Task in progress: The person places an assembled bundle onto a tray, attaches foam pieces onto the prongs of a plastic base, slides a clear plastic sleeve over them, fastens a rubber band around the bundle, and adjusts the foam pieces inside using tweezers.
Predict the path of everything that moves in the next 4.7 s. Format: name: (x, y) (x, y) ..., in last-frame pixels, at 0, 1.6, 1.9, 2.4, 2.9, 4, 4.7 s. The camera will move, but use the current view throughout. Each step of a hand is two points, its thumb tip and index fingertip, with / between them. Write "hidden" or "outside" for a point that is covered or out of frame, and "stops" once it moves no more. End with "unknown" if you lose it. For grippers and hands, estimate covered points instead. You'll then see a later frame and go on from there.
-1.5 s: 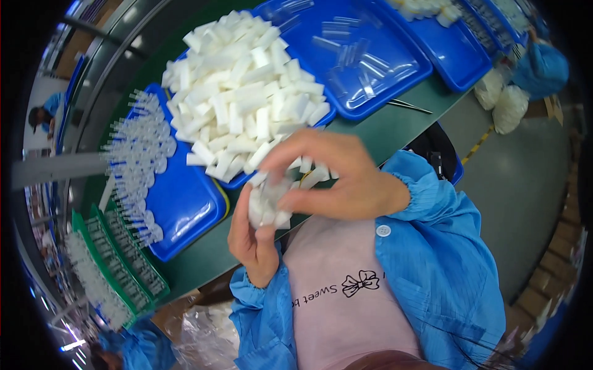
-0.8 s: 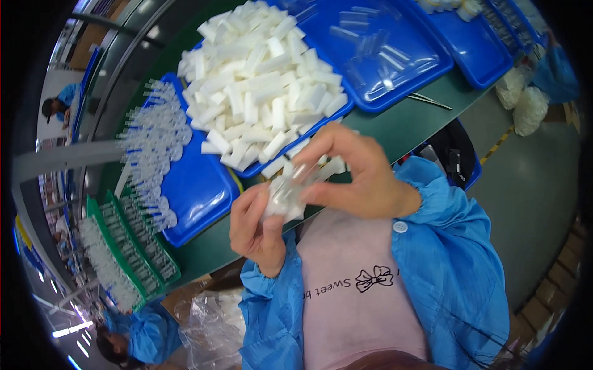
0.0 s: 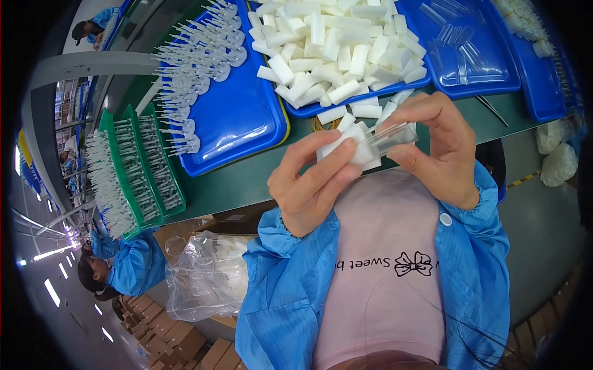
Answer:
pronged plastic base with white foam pieces: (352, 151) (358, 132) (359, 132) (366, 128) (375, 136) (370, 115) (377, 127)
clear plastic sleeve: (391, 138) (368, 143) (369, 143) (376, 139) hidden hidden hidden
clear plastic sleeve: hidden hidden hidden (438, 76) (423, 110) (421, 101) (405, 138)
left hand: (361, 173)/(348, 143) (344, 161)/(324, 125) (347, 160)/(328, 124) (356, 162)/(333, 125) (366, 170)/(348, 131) (361, 147)/(345, 105) (366, 159)/(344, 110)
right hand: (387, 154)/(394, 123) (439, 61)/(439, 41) (442, 74)/(433, 44) (450, 73)/(447, 65) (420, 119)/(423, 67) (437, 108)/(432, 80) (426, 143)/(434, 132)

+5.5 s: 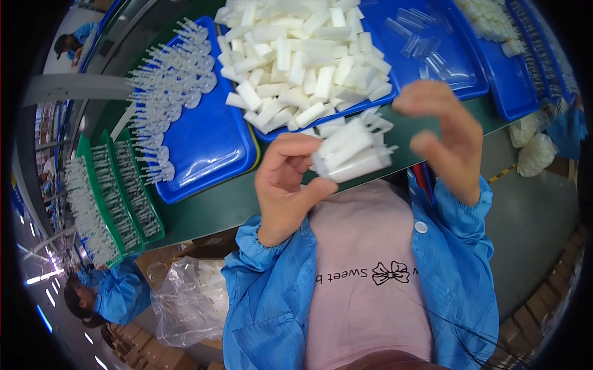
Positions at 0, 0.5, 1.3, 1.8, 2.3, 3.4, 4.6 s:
pronged plastic base with white foam pieces: (350, 152) (334, 148) (353, 155) (355, 159) (349, 151) (352, 152) (353, 147)
clear plastic sleeve: (365, 165) (349, 158) hidden hidden hidden hidden hidden
clear plastic sleeve: hidden (431, 67) (395, 127) (387, 141) (395, 141) (363, 161) hidden
left hand: (338, 191)/(316, 146) (325, 182)/(301, 141) (347, 190)/(334, 144) (348, 192)/(343, 155) (340, 185)/(321, 146) (343, 184)/(325, 145) (344, 182)/(323, 147)
right hand: (409, 138)/(408, 111) (428, 79)/(432, 62) (403, 144)/(391, 122) (399, 148)/(403, 120) (409, 152)/(401, 114) (380, 165)/(385, 149) (424, 110)/(419, 83)

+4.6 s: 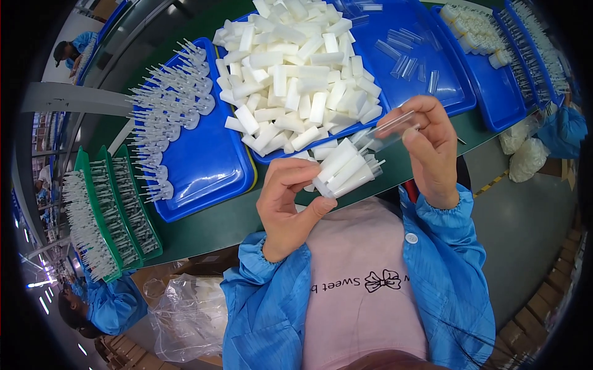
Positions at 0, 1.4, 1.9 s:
pronged plastic base with white foam pieces: (344, 169) (351, 166) (355, 158)
clear plastic sleeve: (389, 131) (380, 156) (380, 159)
left hand: (337, 202)/(317, 170) (342, 196)/(326, 164) (337, 179)/(322, 143)
right hand: (409, 132)/(404, 106) (383, 167)/(391, 147) (392, 162)/(396, 146)

